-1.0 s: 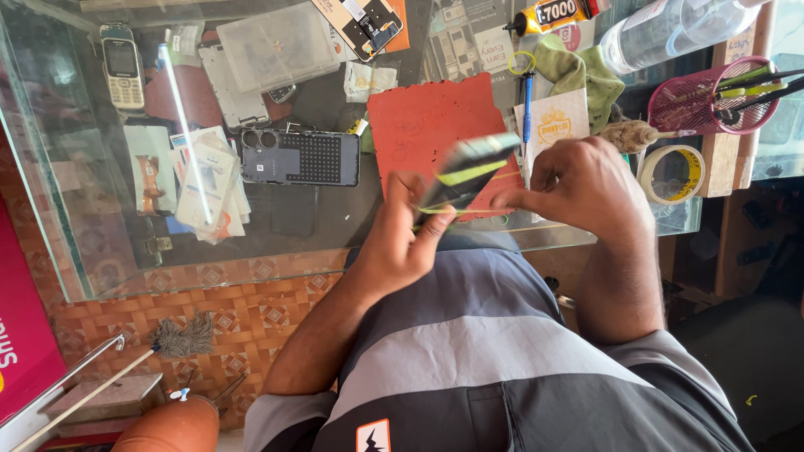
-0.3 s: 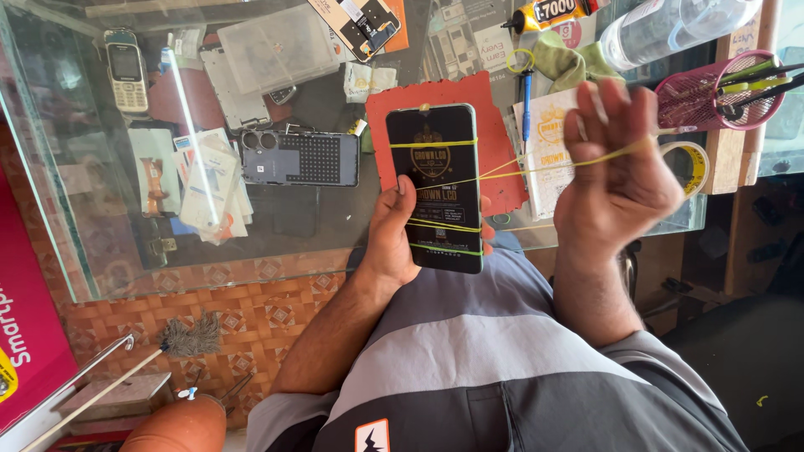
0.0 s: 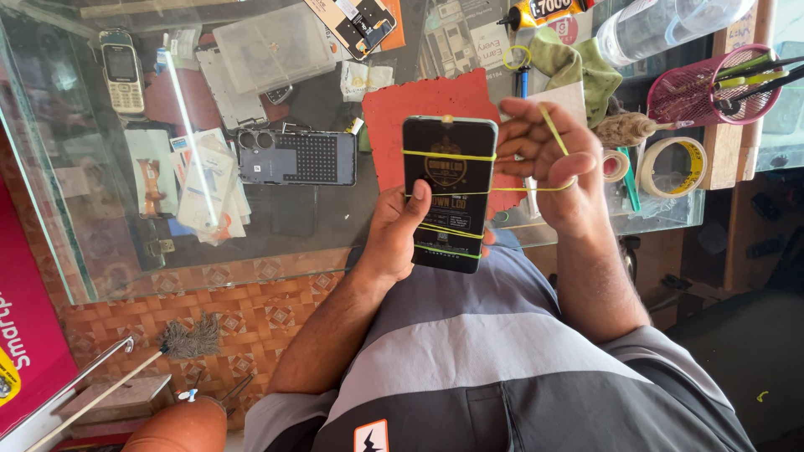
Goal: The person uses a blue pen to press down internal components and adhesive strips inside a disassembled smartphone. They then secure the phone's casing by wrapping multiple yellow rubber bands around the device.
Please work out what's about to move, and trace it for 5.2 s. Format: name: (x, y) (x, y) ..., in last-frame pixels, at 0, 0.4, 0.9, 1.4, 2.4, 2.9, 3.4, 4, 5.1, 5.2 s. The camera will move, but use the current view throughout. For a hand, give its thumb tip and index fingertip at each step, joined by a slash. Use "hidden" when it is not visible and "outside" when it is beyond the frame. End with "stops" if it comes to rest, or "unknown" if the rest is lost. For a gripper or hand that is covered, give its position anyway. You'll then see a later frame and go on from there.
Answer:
black smartphone: (448, 192) (452, 191) (461, 239) (448, 230) (448, 205) (450, 205) (450, 208) (449, 201) (476, 157) (482, 154)
yellow rubber band: (534, 188) (527, 205) (482, 231) (455, 230) (453, 200) (455, 203) (454, 207) (456, 196) (496, 153) (503, 150)
left hand: (416, 184)/(470, 189) (430, 183)/(470, 195) (464, 248)/(445, 249) (427, 217)/(460, 235) (417, 161)/(465, 200) (417, 166)/(462, 202) (422, 171)/(462, 205) (405, 150)/(463, 202) (447, 234)/(399, 111) (430, 216)/(396, 110)
right hand: (586, 173)/(509, 103) (571, 193)/(493, 120) (478, 298)/(449, 198) (482, 232)/(471, 193) (487, 229)/(501, 140) (494, 233)/(511, 154) (495, 231)/(506, 151) (491, 198)/(490, 140) (534, 161)/(534, 132) (541, 161)/(541, 131)

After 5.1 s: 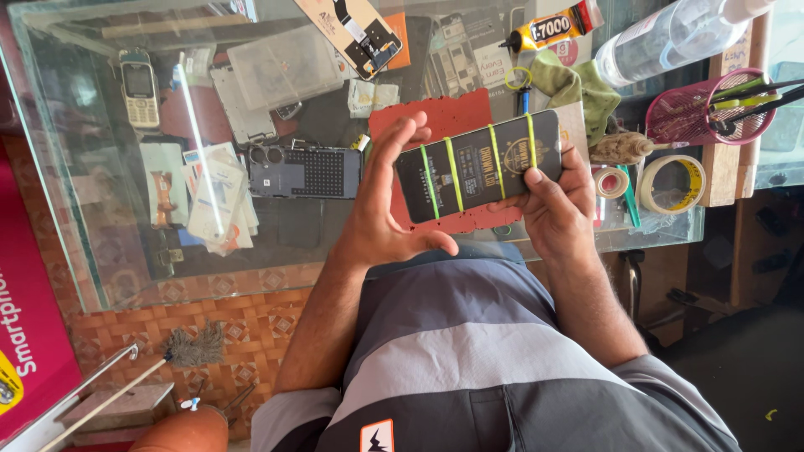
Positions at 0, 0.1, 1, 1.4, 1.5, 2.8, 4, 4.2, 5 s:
black smartphone: (477, 166) (483, 163) (482, 197) (462, 220) (458, 212) (464, 195) (477, 198) (465, 193) (434, 194)
yellow rubber band: (498, 162) (504, 160) (496, 195) hidden hidden hidden hidden hidden hidden
left hand: (449, 241)/(403, 122) (432, 223)/(400, 121) (431, 198)/(428, 184) (478, 231)/(478, 204) (466, 218)/(464, 201) (468, 194)/(461, 182) (481, 197)/(474, 187) (471, 190)/(464, 180) (443, 186)/(436, 174)
right hand: (534, 171)/(535, 142) (541, 170)/(542, 141) (519, 203)/(527, 178) (467, 228)/(471, 213) (468, 236)/(472, 201) (607, 170)/(614, 158) (594, 156)/(602, 144) (581, 168)/(589, 157) (568, 184)/(567, 164)

